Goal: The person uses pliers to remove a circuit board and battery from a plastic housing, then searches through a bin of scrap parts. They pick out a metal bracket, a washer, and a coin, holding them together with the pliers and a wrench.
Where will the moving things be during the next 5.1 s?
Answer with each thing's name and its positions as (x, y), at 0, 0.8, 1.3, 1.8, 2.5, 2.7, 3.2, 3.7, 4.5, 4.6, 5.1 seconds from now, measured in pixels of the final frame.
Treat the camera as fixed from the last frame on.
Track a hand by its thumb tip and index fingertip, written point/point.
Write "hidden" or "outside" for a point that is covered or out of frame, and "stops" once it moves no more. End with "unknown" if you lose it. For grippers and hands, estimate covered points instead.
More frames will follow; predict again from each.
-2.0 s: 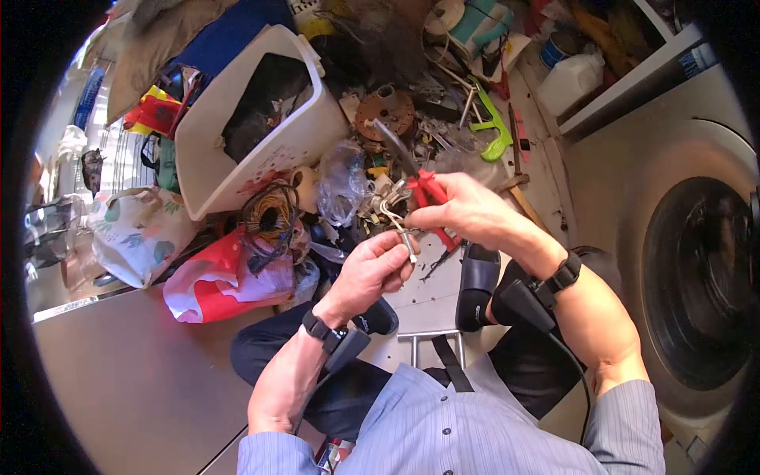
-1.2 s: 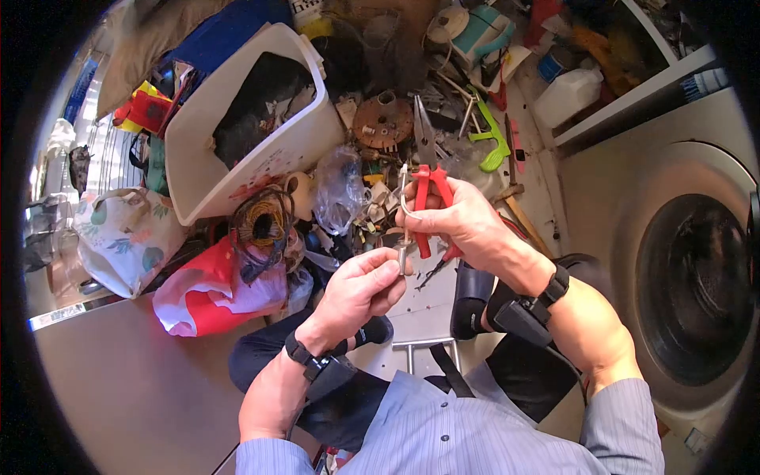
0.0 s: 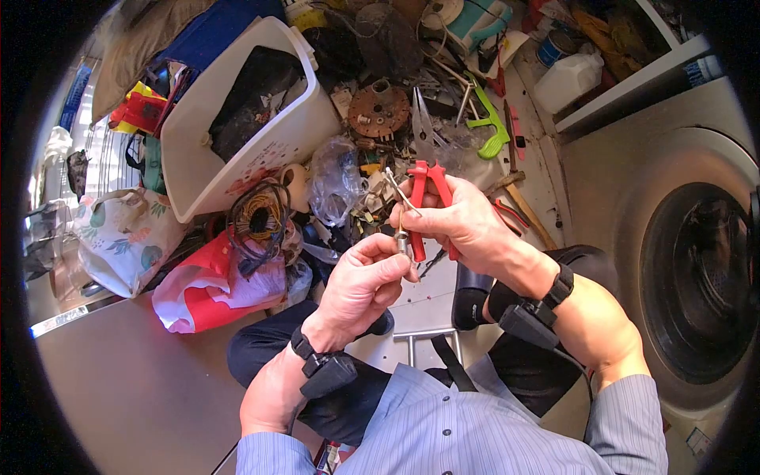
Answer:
red-handled long-nose pliers: (427, 170) (417, 177) (394, 205) (421, 169) (431, 141) (426, 142) (434, 126) (384, 120) (257, 134) (261, 144) (271, 162)
small metal connector with white wire: (403, 218) (394, 221) (375, 238) (349, 239) hidden hidden hidden hidden hidden hidden hidden
left hand: (401, 256)/(399, 253) (373, 231)/(385, 243) (352, 224)/(361, 225) (336, 232)/(342, 237) (347, 229)/(356, 229) (359, 223)/(370, 225) (382, 179)/(386, 185) (363, 170)/(361, 165) (286, 234)/(287, 215) (265, 226)/(262, 210) (237, 157)/(241, 156)
right hand: (405, 212)/(404, 194) (402, 233)/(392, 206) (389, 260)/(383, 240) (414, 206)/(410, 200) (417, 172)/(418, 171) (413, 173)/(415, 175) (420, 153)/(421, 153) (379, 146)/(384, 136) (277, 130)/(269, 124) (279, 137)/(272, 132) (286, 158)/(283, 152)

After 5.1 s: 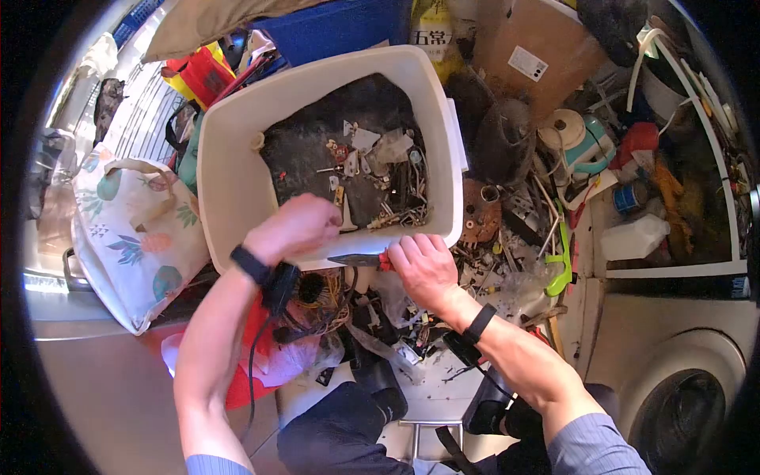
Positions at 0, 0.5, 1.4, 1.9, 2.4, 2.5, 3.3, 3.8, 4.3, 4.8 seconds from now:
black rectangular plastic housing: hidden hidden hidden hidden hidden hidden (270, 199) (224, 267) (301, 280) (285, 312)
small flat white plate with holes: hidden (369, 137) (339, 159) (322, 172) (292, 219) stops
left hand: (336, 231)/(337, 227) (404, 185)/(426, 181) (336, 188)/(346, 178) (309, 179)/(315, 175) (288, 204)/(290, 191) (316, 194)/(318, 181) (241, 198)/(294, 184) (184, 277)/(249, 235) (336, 300)/(290, 263) (299, 290)/(288, 276)

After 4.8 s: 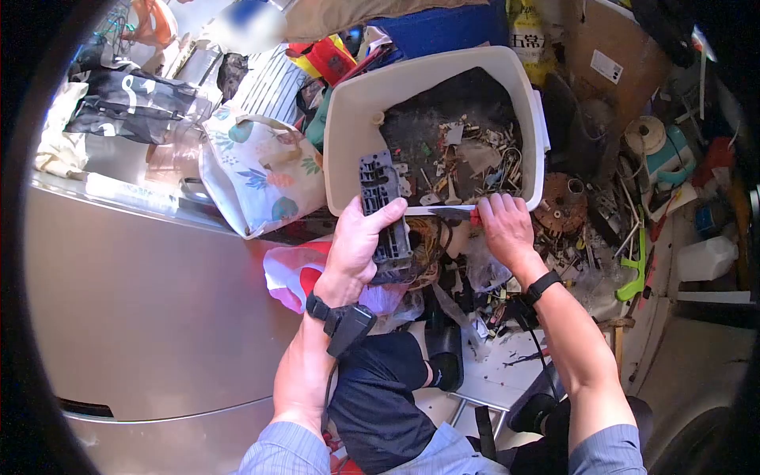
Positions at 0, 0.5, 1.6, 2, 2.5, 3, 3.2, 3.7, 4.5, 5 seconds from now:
black rectangular plastic housing: (386, 216) (358, 208) hidden hidden hidden hidden hidden hidden hidden hidden
small cylindrical metal fitting: hidden hidden hidden hidden (445, 154) (420, 144) (423, 188) hidden hidden hidden
left hand: (401, 199)/(394, 194) (367, 224)/(365, 206) (388, 165)/(384, 162) (427, 152)/(427, 152) (439, 163)/(437, 161) (417, 145)/(428, 141) (419, 201)/(427, 196) (488, 341)/(489, 340) (468, 342)/(466, 338) (379, 161)/(379, 157)

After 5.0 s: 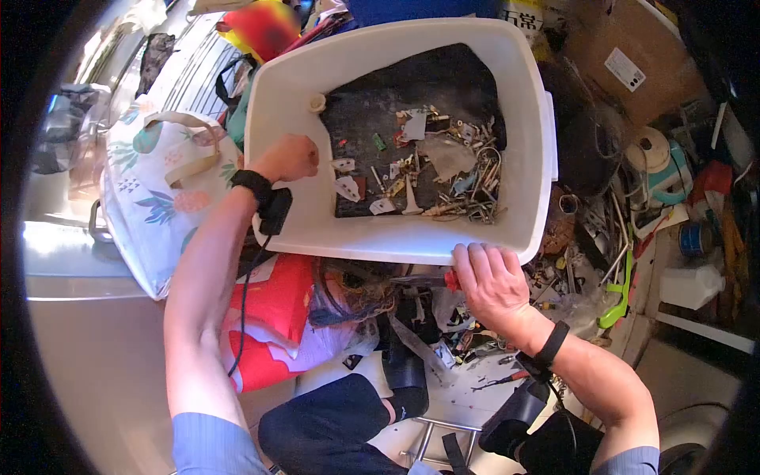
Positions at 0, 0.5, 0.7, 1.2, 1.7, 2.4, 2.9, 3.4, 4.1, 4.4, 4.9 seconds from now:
white plastic bin of scrap parts: (401, 142) (414, 137) (418, 136) (422, 133) (423, 132) (414, 132) (411, 138) (416, 138) (439, 187) (438, 162) (423, 139)
small clear plastic bag: (449, 157) (449, 157) (449, 157) (449, 160) (397, 151) (371, 193) (308, 346) (336, 400) (442, 397) hidden hidden
left hand: (316, 169)/(316, 163) (415, 163)/(426, 141) (423, 164)/(426, 160) (434, 160)/(421, 170) (382, 139)/(382, 142) (326, 169)/(362, 151) (239, 279)/(293, 237) (249, 314)/(263, 307) (429, 365)/(424, 368) (478, 378)/(470, 372) (444, 232)/(434, 234)

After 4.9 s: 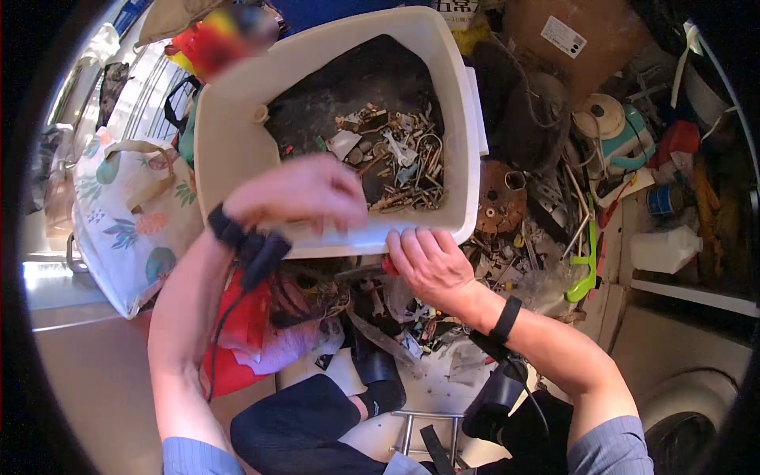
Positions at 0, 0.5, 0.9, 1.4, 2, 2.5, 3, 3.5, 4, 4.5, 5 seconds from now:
white plastic bin of scrap parts: (340, 135) (351, 131) (353, 128) (362, 128) (359, 127) (360, 129) (360, 132) (357, 134) (356, 134) (359, 133) (350, 129)
left hand: (360, 223)/(356, 225) (405, 184)/(417, 180) (369, 183)/(376, 178) (376, 153)/(373, 147) (376, 166)/(381, 162) (425, 178)/(429, 172) (360, 199)/(368, 198) (375, 189)/(374, 194) (395, 193)/(377, 195) (410, 202)/(411, 184) (354, 157)/(351, 170)

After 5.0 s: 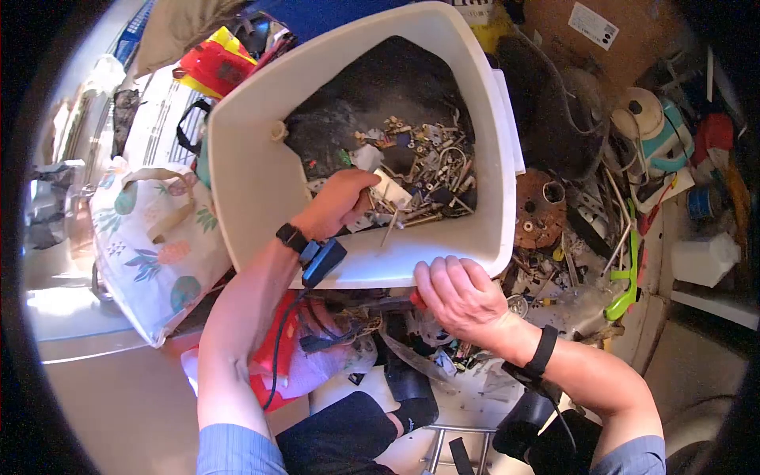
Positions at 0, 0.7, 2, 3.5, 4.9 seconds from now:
red-handled long-nose pliers: (414, 299) (413, 310) (419, 315) (416, 226) outside
white plastic bin of scrap parts: (366, 152) (337, 161) (338, 160) (329, 143) outside
metal bracket with lever and pin: (389, 192) (237, 277) (176, 281) (201, 364) outside
left hand: (376, 179)/(374, 193) (219, 290)/(226, 271) (173, 316)/(162, 286) (191, 382)/(183, 379) outside
right hand: (437, 292)/(430, 264) (435, 303)/(429, 275) (438, 305)/(435, 280) (443, 241)/(433, 219) outside

